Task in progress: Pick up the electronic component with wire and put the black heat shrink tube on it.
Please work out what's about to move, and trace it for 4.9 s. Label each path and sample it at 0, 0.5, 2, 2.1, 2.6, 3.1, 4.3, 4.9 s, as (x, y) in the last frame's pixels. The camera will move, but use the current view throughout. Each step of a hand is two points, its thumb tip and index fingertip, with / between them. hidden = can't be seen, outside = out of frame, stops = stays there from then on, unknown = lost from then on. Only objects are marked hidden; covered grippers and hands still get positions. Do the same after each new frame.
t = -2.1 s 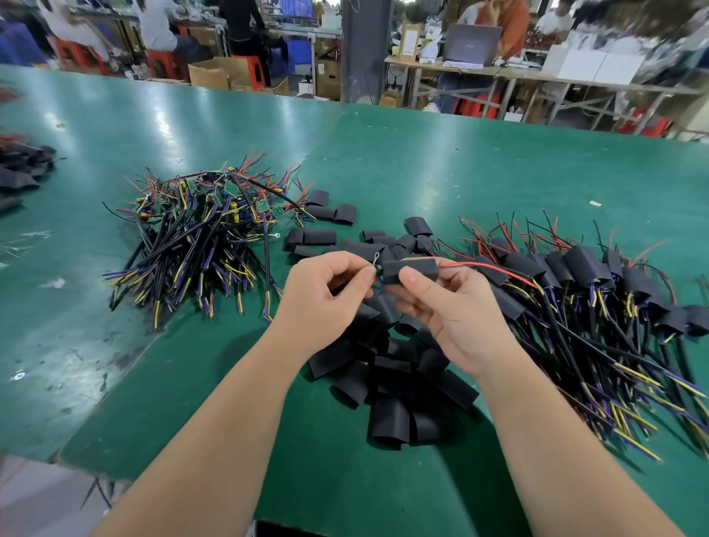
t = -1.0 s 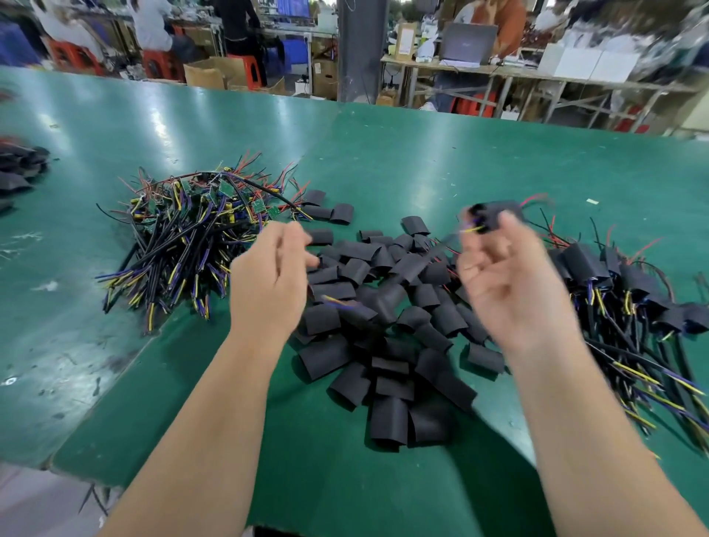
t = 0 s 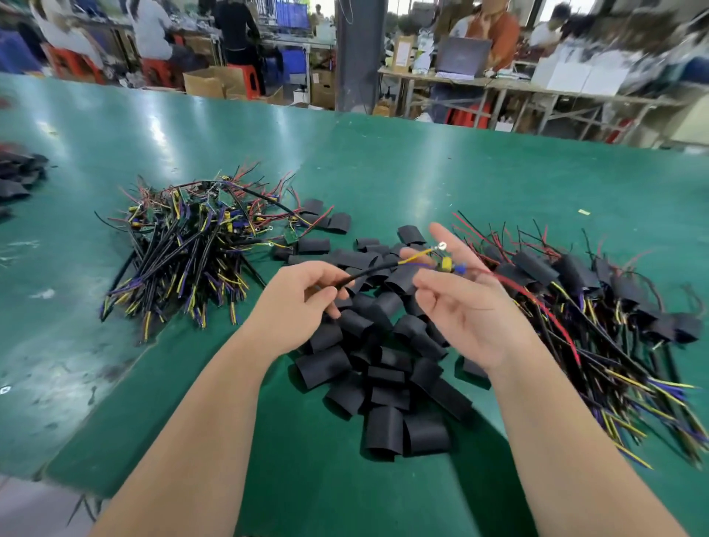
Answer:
small circuit board with wires: (445, 264) (384, 279) (329, 249) (328, 246) (320, 245) (323, 244) (352, 261) (369, 268)
black heat shrink tube: hidden hidden hidden hidden hidden (453, 245) (454, 240) (408, 266)
left hand: (325, 287)/(351, 283) (368, 282)/(375, 264) (309, 255)/(318, 264) (305, 253)/(314, 260) (296, 252)/(303, 255) (300, 254)/(309, 258) (329, 270)/(336, 273) (343, 273)/(352, 275)
right hand: (422, 280)/(423, 229) (392, 275)/(394, 271) (338, 332)/(331, 303) (349, 324)/(344, 297) (347, 271)/(359, 263) (437, 250)/(452, 234) (447, 256)/(455, 221) (398, 279)/(404, 253)

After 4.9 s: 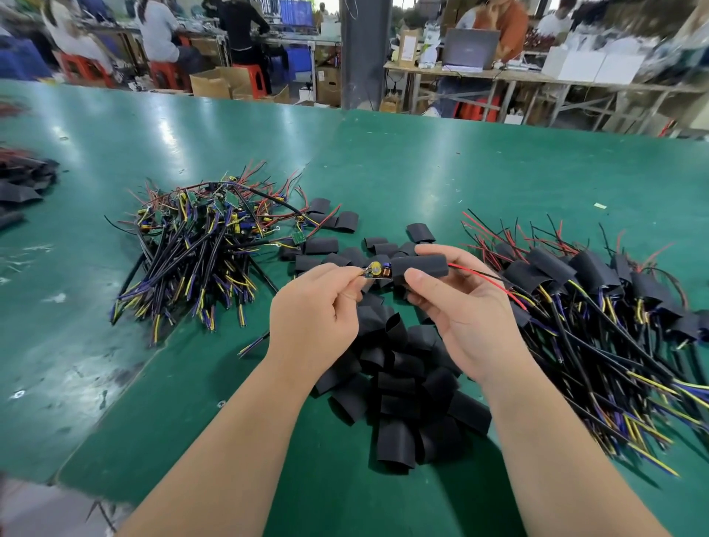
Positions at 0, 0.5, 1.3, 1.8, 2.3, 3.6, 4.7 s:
small circuit board with wires: (379, 269) (388, 274) (500, 215) (498, 281) hidden hidden hidden
black heat shrink tube: (419, 267) (400, 273) (503, 201) (493, 276) (520, 272) hidden hidden
small circuit board with wires: hidden hidden hidden hidden hidden (412, 288) (363, 263)
left hand: (351, 274)/(361, 276) (350, 292)/(369, 269) (265, 271)/(260, 252) (256, 263)/(254, 234) (209, 252)/(210, 258) (394, 278)/(386, 301) (336, 270)/(341, 269)
right hand: (409, 280)/(415, 253) (386, 283)/(398, 245) (493, 208)/(511, 183) (488, 279)/(485, 262) (527, 307)/(510, 280) (419, 277)/(428, 273) (405, 293)/(429, 286)

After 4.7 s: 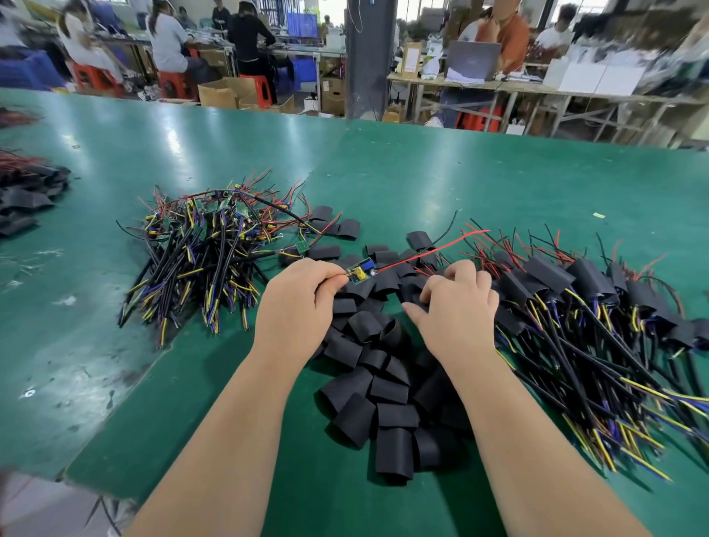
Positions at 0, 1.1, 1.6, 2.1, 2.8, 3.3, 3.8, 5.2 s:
small circuit board with wires: (362, 270) (369, 277) (362, 275) (371, 279) (353, 264) (351, 263) (367, 268) (392, 283)
black heat shrink tube: hidden (510, 243) (516, 234) (509, 241) (511, 235) (517, 239) (485, 238) (404, 279)
left hand: (337, 276)/(341, 275) (337, 273)/(344, 272) (332, 270)/(339, 270) (338, 273)/(347, 272) (323, 268)/(330, 265) (323, 269)/(330, 267) (343, 274)/(345, 276) (379, 289)/(355, 279)
right hand: (404, 300)/(428, 293) (526, 235)/(501, 229) (536, 228)/(495, 220) (535, 229)/(485, 221) (534, 222)/(491, 218) (535, 226)/(499, 222) (501, 237)/(482, 227) (397, 279)/(402, 264)

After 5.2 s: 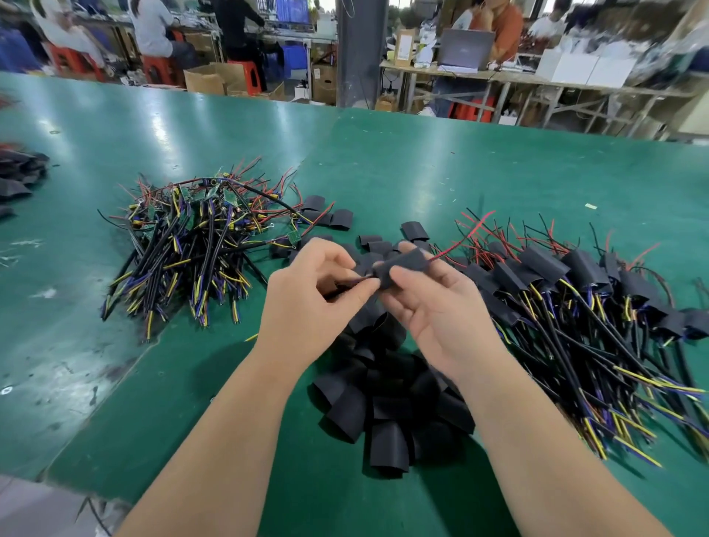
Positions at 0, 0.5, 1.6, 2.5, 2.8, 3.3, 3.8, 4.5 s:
small circuit board with wires: (388, 272) (566, 227) (512, 279) hidden hidden hidden hidden hidden
black heat shrink tube: (400, 268) (561, 224) (503, 273) hidden hidden hidden hidden hidden
small circuit board with wires: hidden hidden hidden (386, 279) (402, 292) (354, 262) (349, 257) (351, 254)
left hand: (374, 279)/(349, 268) (259, 277)/(239, 249) (255, 241)/(256, 240) (373, 280)/(374, 258) (382, 294)/(382, 271) (323, 278)/(333, 277) (321, 268)/(329, 271) (323, 264)/(327, 273)
right hand: (393, 269)/(398, 253) (544, 237)/(552, 215) (492, 283)/(504, 261) (399, 271)/(423, 275) (403, 265)/(416, 284) (497, 319)/(500, 333) (495, 326)/(478, 318) (463, 272)/(465, 261)

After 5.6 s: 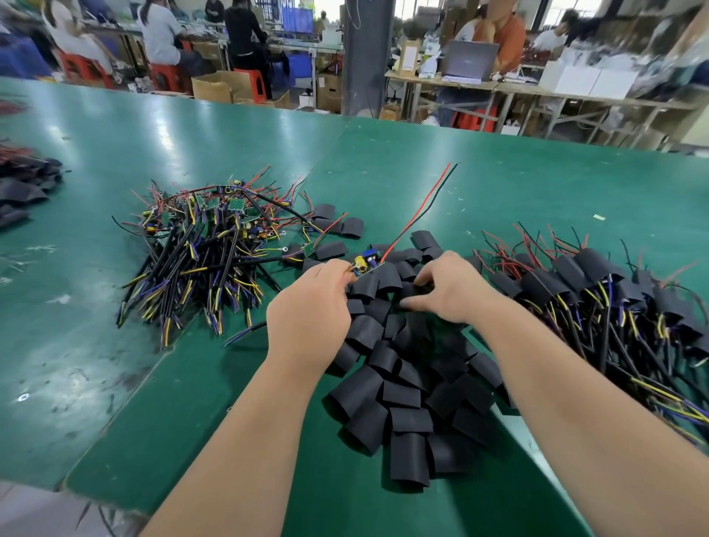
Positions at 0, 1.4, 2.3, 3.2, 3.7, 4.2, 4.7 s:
small circuit board with wires: (367, 261) (395, 288) (410, 291) (519, 292) hidden hidden hidden
black heat shrink tube: (419, 288) (480, 265) (418, 289) (514, 287) hidden hidden hidden
small circuit board with wires: hidden hidden hidden hidden (390, 247) (401, 284) (399, 293)
left hand: (339, 271)/(345, 274) (359, 291)/(375, 288) (386, 290)/(380, 256) (275, 290)/(280, 271) (318, 257)/(340, 252) (380, 290)/(388, 267) (382, 294)/(383, 292)
right hand: (398, 303)/(417, 285) (497, 263)/(491, 240) (402, 296)/(401, 281) (503, 285)/(494, 275) (402, 316)/(398, 290) (410, 286)/(410, 289) (407, 294)/(406, 300)

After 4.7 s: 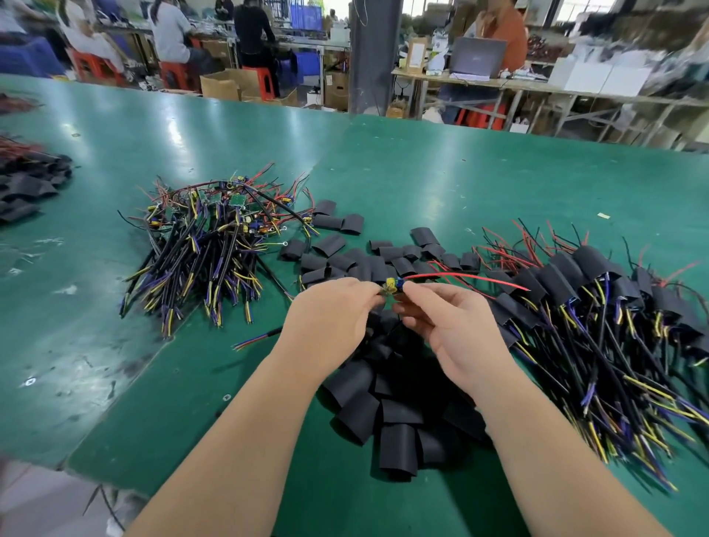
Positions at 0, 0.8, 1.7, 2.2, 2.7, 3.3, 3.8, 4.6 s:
small circuit board with wires: (393, 287) (346, 251) (357, 260) (360, 266) (365, 267) (373, 268) (393, 282) (400, 282)
black heat shrink tube: hidden hidden (516, 242) (521, 235) (541, 236) (488, 242) (425, 272) (407, 280)
left hand: (376, 288)/(378, 286) (323, 261)/(331, 269) (339, 266)/(348, 273) (345, 275)/(350, 285) (348, 275)/(357, 282) (357, 278)/(363, 288) (366, 290)/(374, 290) (375, 296)/(376, 302)
right hand: (401, 289)/(399, 294) (386, 261)/(408, 267) (530, 240)/(517, 231) (537, 236)/(525, 227) (556, 235)/(546, 228) (485, 249)/(492, 218) (417, 264)/(434, 260) (415, 267)/(424, 280)

